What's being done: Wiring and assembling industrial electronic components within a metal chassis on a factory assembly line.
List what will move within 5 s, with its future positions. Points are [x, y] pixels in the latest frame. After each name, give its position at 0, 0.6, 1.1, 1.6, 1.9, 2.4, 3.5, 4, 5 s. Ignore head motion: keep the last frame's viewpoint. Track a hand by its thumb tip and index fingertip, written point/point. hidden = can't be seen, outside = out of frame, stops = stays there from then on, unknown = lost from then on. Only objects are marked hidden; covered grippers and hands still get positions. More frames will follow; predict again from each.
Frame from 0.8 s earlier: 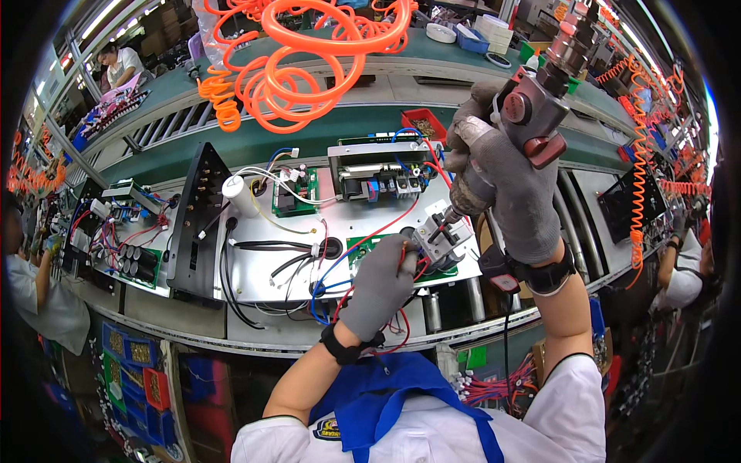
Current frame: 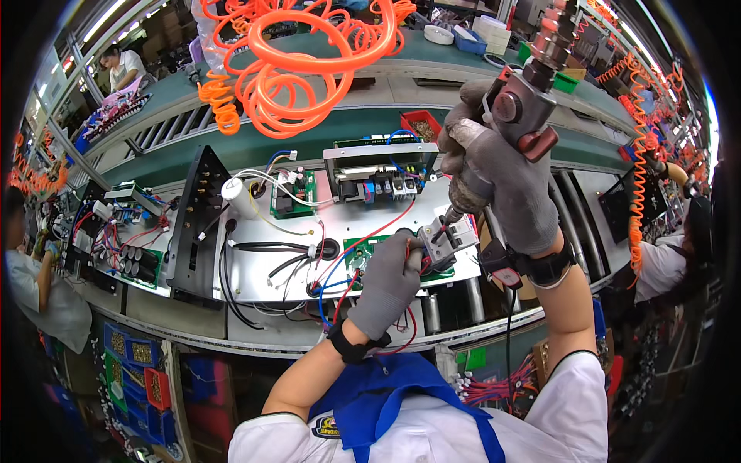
pneumatic screwdriver: [511, 125] [499, 114] [507, 115] [508, 116] [507, 115] [502, 109] [621, 318] hidden hidden
grey circuit breaker: [447, 238] [449, 236] [449, 236] [449, 236] [450, 236] [454, 234] [464, 229] [438, 359] [211, 112]
bundle of red and blue wires: [380, 295] [385, 293] [384, 294] [390, 298] [395, 295] [402, 296] [414, 296] [386, 343] [253, 206]
left hand: [418, 252]/[415, 242] [415, 255]/[413, 240] [357, 228]/[378, 243] [403, 251]/[405, 239] [411, 249]/[412, 238] [421, 244]/[421, 240] [430, 242]/[432, 242] [418, 379]/[410, 330] [222, 136]/[224, 140]
right hand: [464, 129]/[458, 100] [457, 107]/[457, 84] [456, 118]/[457, 88] [455, 118]/[460, 89] [453, 117]/[458, 90] [453, 110]/[454, 92] [601, 326]/[607, 320] [511, 407]/[532, 393] [394, 243]/[440, 232]

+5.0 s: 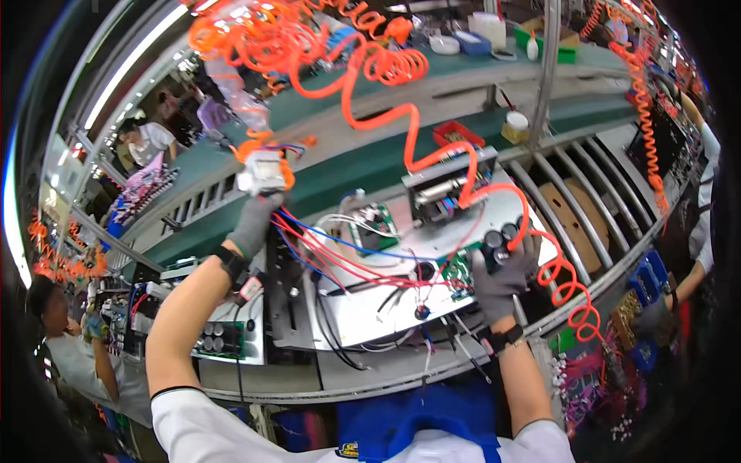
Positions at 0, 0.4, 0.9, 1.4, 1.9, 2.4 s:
grey circuit breaker: [265, 171] [255, 198] [288, 200] [547, 296] hidden hidden
metal chassis with circuit boards: [394, 264] [403, 266] [416, 271] stops
bundle of red and blue wires: [330, 255] [341, 264] [365, 278] [459, 287] [392, 286] [390, 276]
left hand: [280, 193]/[282, 196] [275, 220]/[280, 228] [311, 251]/[315, 236] [440, 325]/[444, 298] [357, 241]/[387, 241] [199, 333]/[197, 319]
right hand: [480, 254]/[519, 231] [489, 217]/[509, 191] [491, 247]/[497, 240] [549, 340]/[552, 252] [421, 341]/[423, 313] [407, 325]/[411, 308]

